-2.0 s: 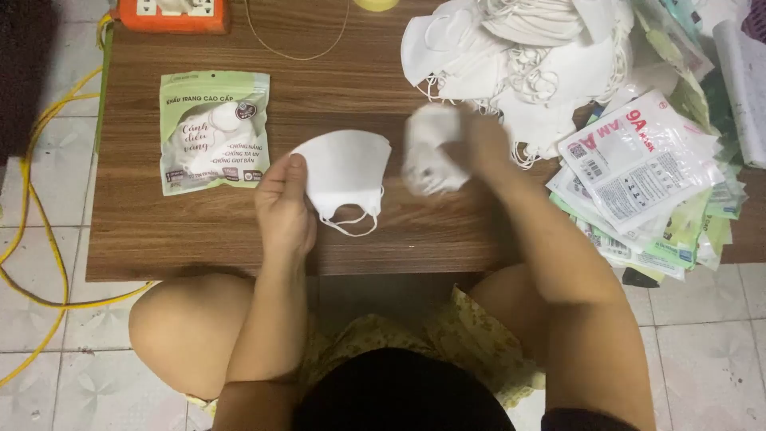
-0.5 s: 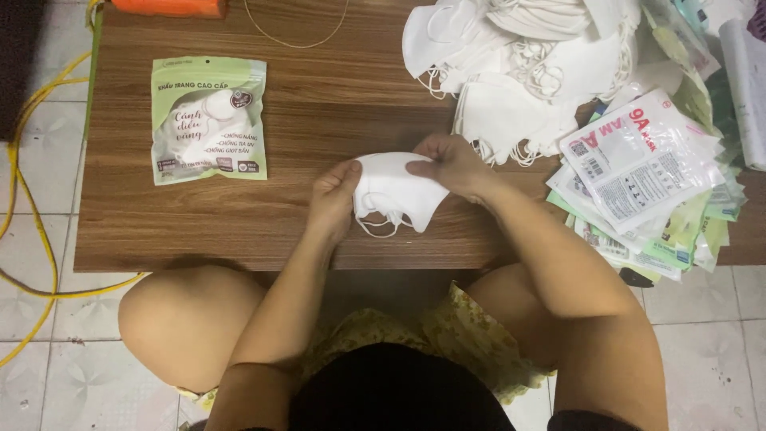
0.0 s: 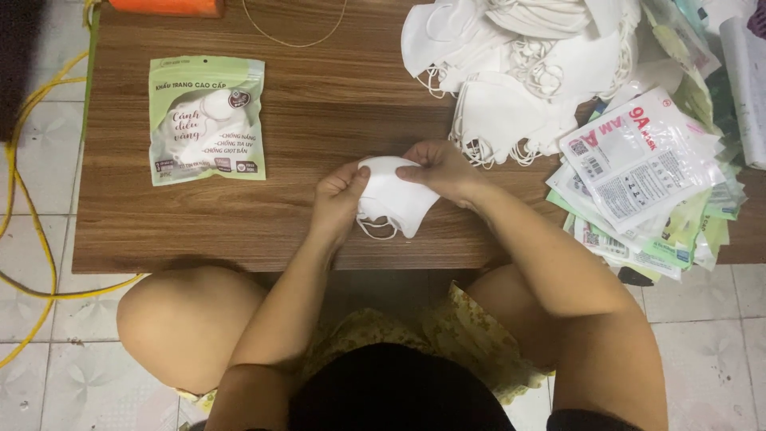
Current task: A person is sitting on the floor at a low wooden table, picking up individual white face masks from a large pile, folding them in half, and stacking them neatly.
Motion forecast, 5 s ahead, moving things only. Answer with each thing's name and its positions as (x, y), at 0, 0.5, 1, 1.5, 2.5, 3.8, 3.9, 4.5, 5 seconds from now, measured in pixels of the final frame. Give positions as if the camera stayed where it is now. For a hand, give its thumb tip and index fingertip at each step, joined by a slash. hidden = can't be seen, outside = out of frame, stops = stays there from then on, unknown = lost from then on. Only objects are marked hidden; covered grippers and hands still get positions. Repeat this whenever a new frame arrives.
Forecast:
white face mask: hidden (485, 113) (486, 116) (461, 142) hidden hidden hidden hidden hidden
white face mask: hidden hidden hidden hidden hidden (453, 140) (434, 166) (400, 193) hidden
left hand: (364, 170)/(369, 163) (361, 167)/(366, 161) (363, 165)/(368, 161) (354, 164)/(361, 158) (361, 167)/(369, 162) (360, 167)/(366, 161) (360, 166)/(365, 161) (361, 167)/(368, 162) (375, 178)/(362, 143)
right hand: (398, 174)/(402, 169) (501, 124)/(516, 94) (516, 114)/(512, 103) (479, 122)/(486, 111) (448, 129)/(449, 120) (468, 110)/(468, 102) (440, 137)/(439, 128) (401, 167)/(404, 166) (399, 181)/(407, 172)

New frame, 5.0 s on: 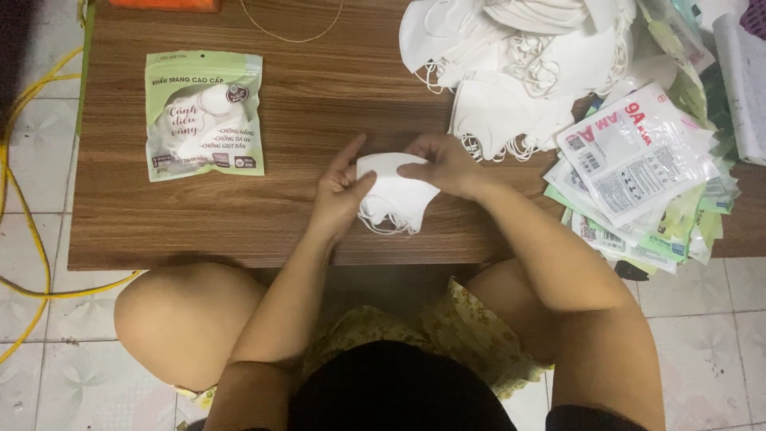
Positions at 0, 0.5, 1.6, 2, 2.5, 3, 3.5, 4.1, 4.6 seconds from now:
white face mask: hidden (483, 110) (407, 181) (396, 179) (426, 148) (403, 186) hidden hidden hidden
white face mask: hidden hidden hidden hidden hidden hidden (480, 110) (478, 114) (414, 173)
left hand: (374, 173)/(361, 137) (372, 178)/(379, 166) (355, 157)/(372, 160) (354, 160)/(367, 160) (351, 157)/(364, 159) (367, 163)/(371, 164) (364, 163)/(367, 165) (376, 176)/(365, 145) (370, 166)/(374, 163)
right hand: (398, 175)/(406, 166) (499, 124)/(515, 99) (417, 168)/(415, 153) (414, 157)/(413, 149) (445, 121)/(446, 116) (416, 157)/(416, 156) (488, 120)/(499, 93) (498, 105)/(505, 98) (426, 154)/(428, 147)

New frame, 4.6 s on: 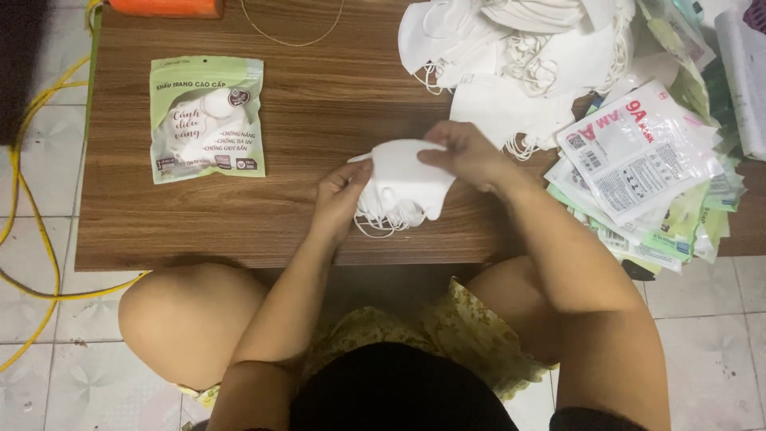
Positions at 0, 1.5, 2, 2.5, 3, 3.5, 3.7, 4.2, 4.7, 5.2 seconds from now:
white face mask: hidden (463, 128) (402, 173) (395, 174) hidden hidden hidden hidden hidden hidden
white face mask: hidden hidden hidden hidden (483, 108) (468, 106) (431, 145) (398, 180) hidden hidden
right hand: (423, 155)/(425, 148) (479, 113)/(484, 105) (413, 162)/(419, 155) (424, 150)/(426, 142) (499, 124)/(517, 94) (487, 104)/(491, 95) (446, 135)/(451, 128) (410, 167)/(413, 163) (506, 117)/(516, 95) (516, 112)/(516, 98)

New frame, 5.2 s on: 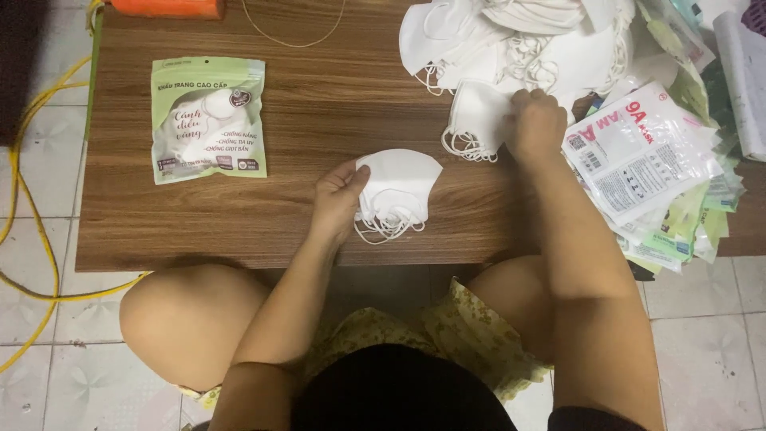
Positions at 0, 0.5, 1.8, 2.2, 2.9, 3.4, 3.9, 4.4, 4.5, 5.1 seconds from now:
white face mask: (481, 114) (442, 129) hidden hidden hidden hidden hidden hidden hidden hidden
white face mask: hidden hidden (480, 112) (476, 114) (409, 178) hidden hidden hidden hidden hidden
white face mask: hidden hidden hidden hidden hidden hidden (478, 113) (440, 139) (425, 152) (400, 177)
right hand: (515, 115)/(515, 101) (472, 111)/(473, 102) (501, 123)/(520, 98) (507, 112)/(510, 104) (424, 157)/(426, 149) (467, 123)/(469, 117) (501, 119)/(510, 101) (461, 114)/(469, 96) (441, 127)/(448, 110) (418, 156)/(419, 149)

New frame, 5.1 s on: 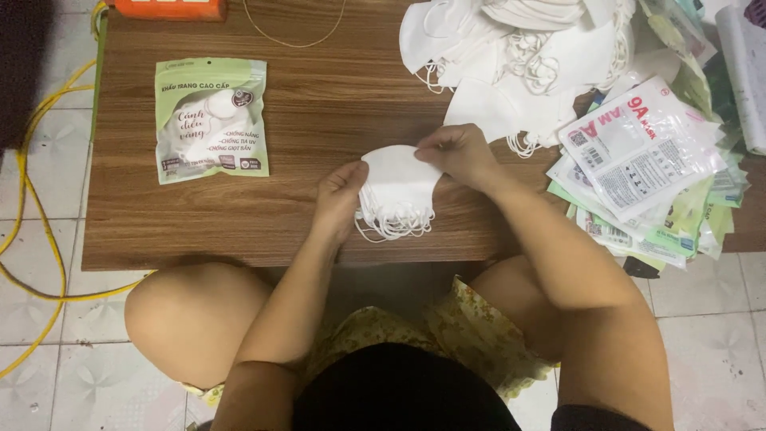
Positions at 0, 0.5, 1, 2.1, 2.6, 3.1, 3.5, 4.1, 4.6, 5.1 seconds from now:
stack of white face masks: (396, 188) (391, 193) (399, 188) (390, 188) (386, 167) (338, 140) (363, 157) (392, 174) (407, 139) (406, 177)
white face mask: (400, 177) (416, 147) (401, 181) hidden hidden hidden hidden hidden hidden hidden
white face mask: hidden hidden (490, 102) (424, 158) (384, 154) hidden hidden hidden hidden hidden
small bunch of white face masks: hidden hidden hidden hidden hidden (397, 206) (467, 118) (483, 114) stops
white face mask: hidden hidden hidden hidden hidden hidden hidden hidden (480, 122) (414, 175)
left hand: (361, 166)/(368, 164) (360, 166)/(366, 166) (370, 170)/(370, 168) (360, 163)/(365, 156) (346, 157)/(350, 143) (292, 148)/(297, 134) (317, 150)/(322, 138) (364, 159)/(364, 150) (384, 125)/(384, 115) (372, 152)/(376, 146)
right hand: (418, 157)/(419, 150) (446, 123)/(446, 119) (422, 149)/(424, 146) (442, 137)/(446, 134) (426, 128)/(423, 132) (378, 200)/(387, 163) (484, 114)/(492, 89) (505, 105)/(513, 81) (495, 104)/(496, 98) (421, 157)/(424, 147)

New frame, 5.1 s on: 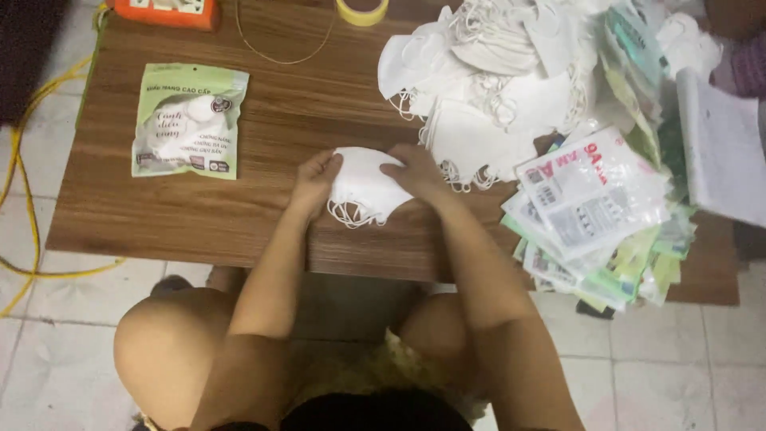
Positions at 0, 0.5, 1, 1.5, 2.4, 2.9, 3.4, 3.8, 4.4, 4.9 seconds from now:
stack of white face masks: (366, 183) (363, 181) (352, 166) (340, 149) (329, 141) (344, 158) (344, 161) (340, 161) (348, 161) (348, 162)
white face mask: hidden hidden hidden (427, 111) (383, 138) (352, 157) (347, 158) (360, 162) hidden hidden
left hand: (337, 156)/(341, 152) (342, 154)/(346, 151) (337, 135)/(346, 136) (315, 123)/(321, 126) (315, 120)/(321, 120) (321, 128)/(333, 131) (324, 133)/(337, 138) (320, 130)/(334, 134) (327, 140)/(333, 125) (332, 157)/(342, 148)
right hand: (381, 167)/(386, 158) (379, 166)/(383, 161) (362, 146)/(364, 147) (427, 124)/(447, 93) (398, 125)/(409, 115) (366, 141)/(371, 133) (359, 138)/(358, 129) (372, 135)/(375, 129) (417, 121)/(418, 115) (439, 134)/(448, 123)

